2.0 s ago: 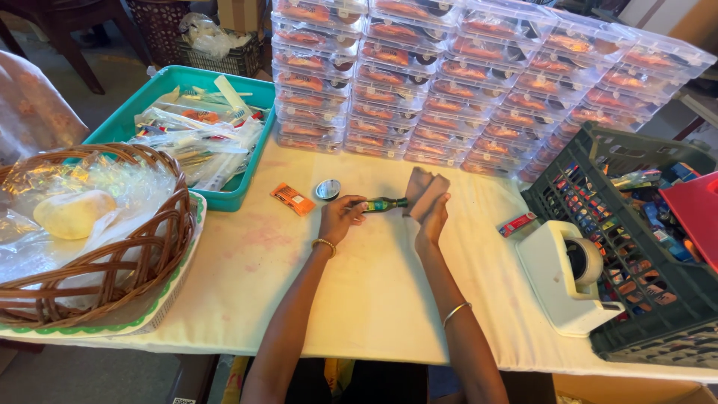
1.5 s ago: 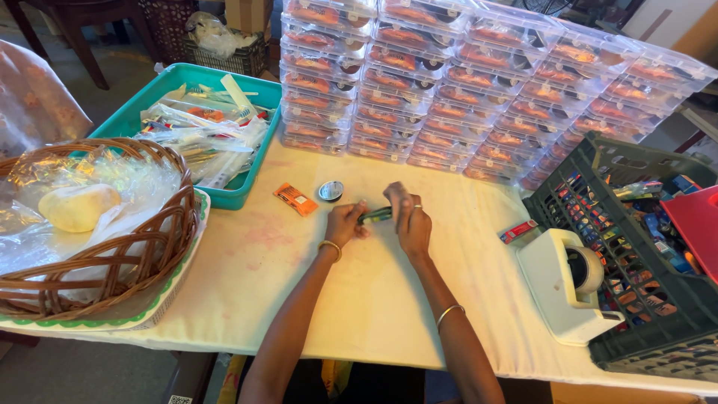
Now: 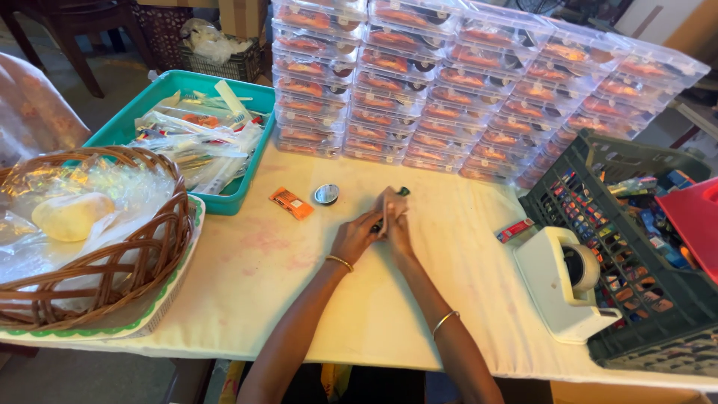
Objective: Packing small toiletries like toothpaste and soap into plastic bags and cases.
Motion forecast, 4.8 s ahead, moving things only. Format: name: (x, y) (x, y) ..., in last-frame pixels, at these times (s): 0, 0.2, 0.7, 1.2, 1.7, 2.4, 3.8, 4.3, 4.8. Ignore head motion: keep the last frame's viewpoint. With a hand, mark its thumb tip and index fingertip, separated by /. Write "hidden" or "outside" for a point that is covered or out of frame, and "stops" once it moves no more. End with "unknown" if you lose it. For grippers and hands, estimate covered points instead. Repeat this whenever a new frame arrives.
small dark bottle with green and yellow label: (388, 211) (385, 216) (390, 214) (388, 217) (387, 218) (390, 216) (388, 225) (371, 188) (367, 206)
brown wiping cloth: (392, 205) (394, 206) (394, 209) (403, 208) (408, 210) (399, 209) (408, 207) (376, 210) (379, 214)
left hand: (380, 237)/(381, 213) (385, 235)/(381, 213) (370, 212)/(375, 223) (383, 232)/(378, 217) (383, 224)/(383, 217) (379, 233)/(375, 219) (386, 244)/(383, 209) (369, 231)/(368, 186) (353, 209)/(364, 191)
right hand: (396, 202)/(384, 209) (395, 203)/(386, 212) (395, 204)/(389, 202) (400, 205)/(393, 210) (412, 201)/(401, 208) (400, 203)/(393, 212) (411, 201)/(398, 206) (364, 218)/(366, 209) (372, 230)/(378, 219)

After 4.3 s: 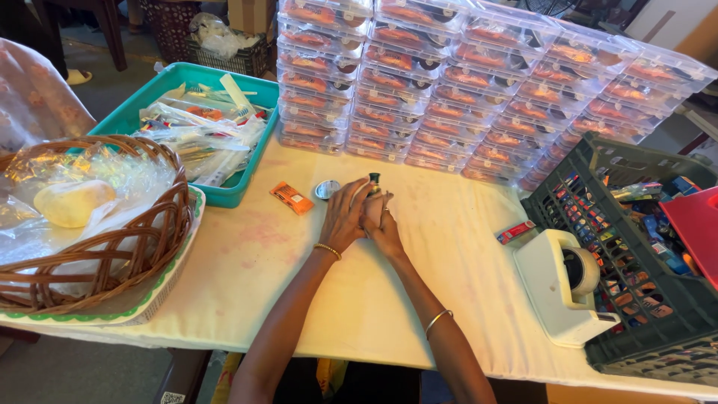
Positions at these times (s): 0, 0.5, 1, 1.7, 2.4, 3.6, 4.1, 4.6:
small dark bottle with green and yellow label: (372, 185) (368, 203) (374, 217) (370, 213) hidden (358, 200) (354, 206) (402, 219)
brown wiping cloth: (377, 208) (380, 211) (382, 213) (377, 208) (375, 207) (366, 211) (367, 221) (422, 202)
left hand: (370, 228)/(370, 183) (354, 205)/(366, 187) (376, 221)/(373, 214) (379, 218)/(366, 210) (370, 218)/(368, 215) (356, 197)/(353, 204) (345, 191)/(349, 198) (385, 222)/(381, 235)
right hand: (365, 215)/(367, 207) (373, 227)/(379, 216) (375, 228)/(385, 220) (376, 223)/(384, 207) (372, 227)/(382, 202) (360, 226)/(371, 198) (361, 219)/(366, 214) (432, 195)/(420, 193)

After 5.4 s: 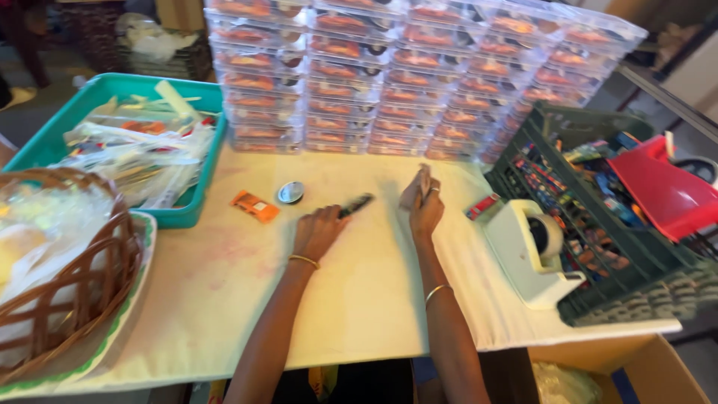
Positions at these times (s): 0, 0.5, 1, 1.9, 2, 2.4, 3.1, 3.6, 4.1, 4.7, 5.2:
small dark bottle with green and yellow label: (355, 205) (311, 187) (295, 192) stops
brown wiping cloth: (416, 190) (467, 204) (353, 199) (352, 205) (344, 205) (357, 198) (352, 196) (358, 193) (338, 209) (327, 208) (347, 207)
small red and blue toothpaste box: (484, 206) (490, 204) (333, 197) (365, 210) (360, 210) (340, 209) (337, 206) (344, 205) (329, 208) (327, 211) (333, 207)
left hand: (349, 220)/(335, 215) (341, 218)/(338, 205) (328, 204)/(317, 182) (330, 222)/(329, 205) (327, 220)/(321, 194) (337, 222)/(332, 199) (338, 215)/(329, 202) (333, 204)/(322, 210) (326, 200)/(323, 211) (326, 196)/(324, 212) (340, 210)/(333, 206)
right hand: (417, 187)/(425, 181) (459, 213)/(471, 206) (367, 210)/(361, 202) (337, 218)/(339, 208) (329, 221)/(330, 204) (364, 209)/(357, 193) (370, 214)/(356, 193) (365, 209)/(362, 192) (341, 219)/(341, 198) (335, 221)/(332, 198) (351, 220)/(351, 196)

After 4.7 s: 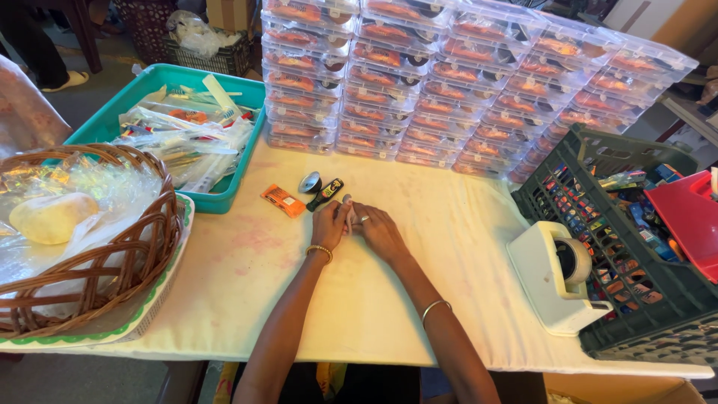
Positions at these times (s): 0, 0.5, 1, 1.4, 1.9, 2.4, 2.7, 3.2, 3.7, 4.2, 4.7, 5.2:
brown wiping cloth: (350, 212) (370, 213) (358, 207) (379, 206) (393, 202) (388, 206) (385, 208) (394, 196) (379, 207) (388, 205) stops
small red and blue toothpaste box: (351, 215) (357, 212) (345, 208) (357, 200) (371, 207) (366, 209) (366, 209) (338, 194) (373, 228) (376, 217) stops
left hand: (351, 201)/(346, 216) (363, 216)/(356, 211) (341, 194)/(342, 193) (339, 195)/(344, 193) (355, 207)/(359, 208) (350, 200)/(354, 216) (374, 215)/(368, 205) (345, 199)/(350, 200) (379, 233)/(367, 230) (377, 223)/(366, 210) (384, 229)/(380, 213) (379, 231)/(378, 216)
right hand: (357, 226)/(356, 203) (372, 227)/(375, 203) (354, 223)/(358, 193) (383, 201)/(377, 201) (396, 198)/(397, 191) (388, 203)/(394, 192) (394, 196)/(380, 214) (407, 194)/(400, 191) (377, 212)/(372, 201) (398, 195)/(391, 215) stops

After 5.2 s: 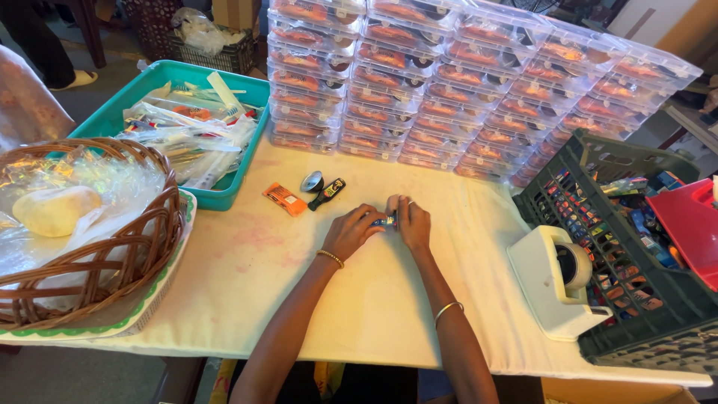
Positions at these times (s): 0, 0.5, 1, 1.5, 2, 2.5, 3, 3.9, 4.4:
brown wiping cloth: (394, 206) (363, 209) (390, 212) (372, 204) (367, 199) (386, 208) (377, 206) (380, 211) (400, 188)
small red and blue toothpaste box: (384, 221) (382, 221) (367, 216) (356, 211) (359, 208) (366, 210) (361, 208) (362, 212) (369, 192)
left hand: (383, 231)/(382, 216) (353, 221)/(349, 188) (361, 224)/(363, 207) (364, 211)/(355, 199) (360, 208)/(358, 196) (366, 213)/(357, 190) (362, 210)/(358, 200) (362, 216)/(356, 206) (378, 217)/(376, 210)
right hand: (400, 198)/(395, 214) (354, 219)/(351, 204) (393, 210)/(393, 203) (372, 221)/(363, 201) (370, 226)/(359, 199) (388, 216)/(387, 196) (376, 217)/(373, 195) (382, 220)/(382, 202) (404, 197)/(406, 183)

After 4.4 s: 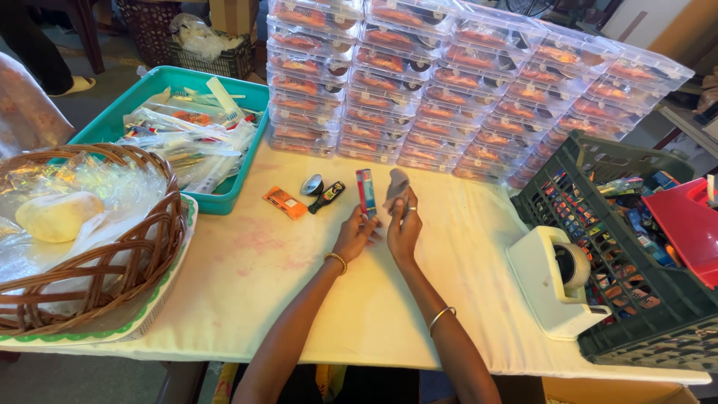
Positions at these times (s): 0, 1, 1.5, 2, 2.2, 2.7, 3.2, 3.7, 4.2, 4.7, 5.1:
brown wiping cloth: (397, 190) (382, 200) (371, 204) (366, 189) (384, 192) (386, 208) (468, 194) (484, 224) (484, 217) stops
small red and blue toothpaste box: (367, 194) (379, 214) (354, 198) (368, 208) (374, 213) (379, 217) (366, 195) (327, 209) stops
left hand: (376, 219)/(374, 212) (360, 208)/(364, 206) (361, 205)/(359, 206) (359, 212)/(360, 205) (375, 222)/(370, 209) (363, 225)/(377, 211) (351, 207)/(356, 185) (357, 203)/(368, 179) (80, 91)/(81, 82) (46, 161)/(40, 151) (76, 174)/(71, 150)
right hand: (401, 199)/(403, 185) (405, 197)/(399, 198) (382, 204)/(378, 206) (364, 215)/(365, 188) (385, 202)/(395, 182) (401, 197)/(387, 211) (453, 200)/(464, 194) (432, 211)/(452, 203) (421, 209)/(431, 203) stops

